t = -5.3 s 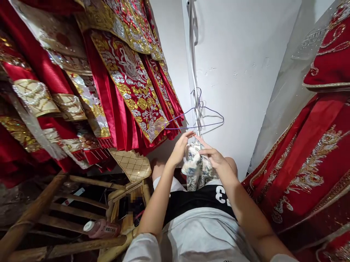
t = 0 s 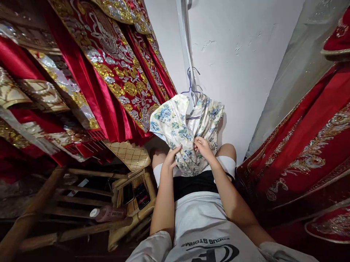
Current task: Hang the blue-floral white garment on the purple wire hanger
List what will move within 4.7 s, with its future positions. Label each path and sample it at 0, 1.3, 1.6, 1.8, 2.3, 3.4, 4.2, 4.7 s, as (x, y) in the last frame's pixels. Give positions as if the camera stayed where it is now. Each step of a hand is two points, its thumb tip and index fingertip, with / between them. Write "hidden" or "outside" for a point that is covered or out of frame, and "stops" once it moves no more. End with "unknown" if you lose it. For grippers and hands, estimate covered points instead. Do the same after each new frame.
blue-floral white garment: (186, 132) (190, 132) (190, 132) (190, 132) (193, 129) (195, 127) (195, 126) (195, 130)
right hand: (192, 140)/(195, 144) (197, 149)/(199, 150) unknown

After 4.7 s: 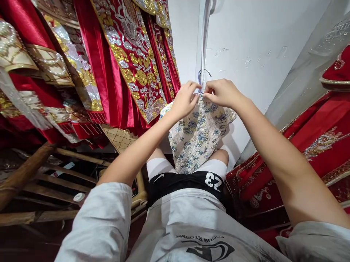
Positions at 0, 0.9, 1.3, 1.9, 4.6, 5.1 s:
blue-floral white garment: (196, 130) (195, 133) (195, 133) (188, 127) (208, 135) (214, 136)
left hand: (198, 94)/(197, 91) (203, 95)/(204, 99) (199, 88)/(197, 94) (165, 87)/(163, 95) (190, 104)/(202, 119) (188, 139)/(185, 144)
right hand: (203, 96)/(205, 96) (206, 108)/(206, 110) (202, 114)/(202, 116) (198, 126)/(198, 128) unknown

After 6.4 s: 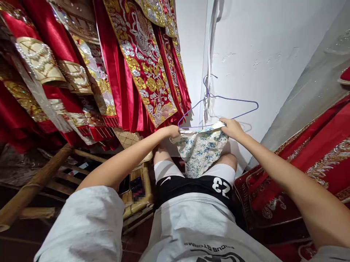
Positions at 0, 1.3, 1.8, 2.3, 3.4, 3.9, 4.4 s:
blue-floral white garment: (200, 148) (210, 132) (203, 134) (204, 134) hidden hidden (197, 136)
left hand: (178, 135)/(179, 136) (185, 97)/(181, 99) (188, 98)/(186, 102) (174, 112)/(170, 119) unknown
right hand: (223, 129)/(218, 128) (246, 106)/(240, 114) unknown

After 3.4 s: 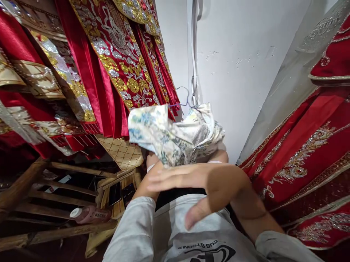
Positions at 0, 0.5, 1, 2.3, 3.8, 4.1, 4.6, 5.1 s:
blue-floral white garment: hidden hidden (188, 135) (192, 132) (194, 132) stops
right hand: (192, 242)/(147, 191) (192, 188)/(173, 179) (197, 140)/(201, 143) (199, 142)/(200, 145) (192, 146)/(194, 149) (195, 144)/(196, 147) (198, 140)/(198, 142) (201, 139)/(201, 141)

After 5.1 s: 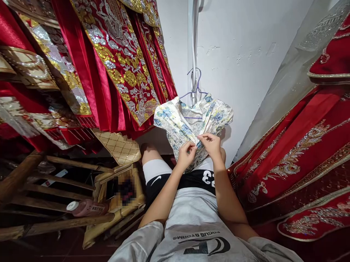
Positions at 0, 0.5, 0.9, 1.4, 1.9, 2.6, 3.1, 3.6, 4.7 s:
blue-floral white garment: (192, 127) (193, 127) (193, 127) (192, 128) (192, 128) (194, 131) (185, 124) (198, 133) (200, 142)
left hand: (197, 147)/(196, 149) (194, 151)/(192, 151) (193, 153)/(191, 152) (192, 153)/(190, 152) (194, 153)/(192, 153) (200, 97)/(197, 101) (152, 96)/(151, 104) (174, 133)/(168, 134) (196, 153)/(188, 154)
right hand: (198, 136)/(198, 138) (196, 136)/(197, 139) (197, 130)/(198, 132) (198, 116)/(199, 119) (202, 99)/(205, 101) (196, 108)/(194, 108) (187, 133)/(189, 135) (195, 141)/(198, 142) (205, 134)/(203, 129)

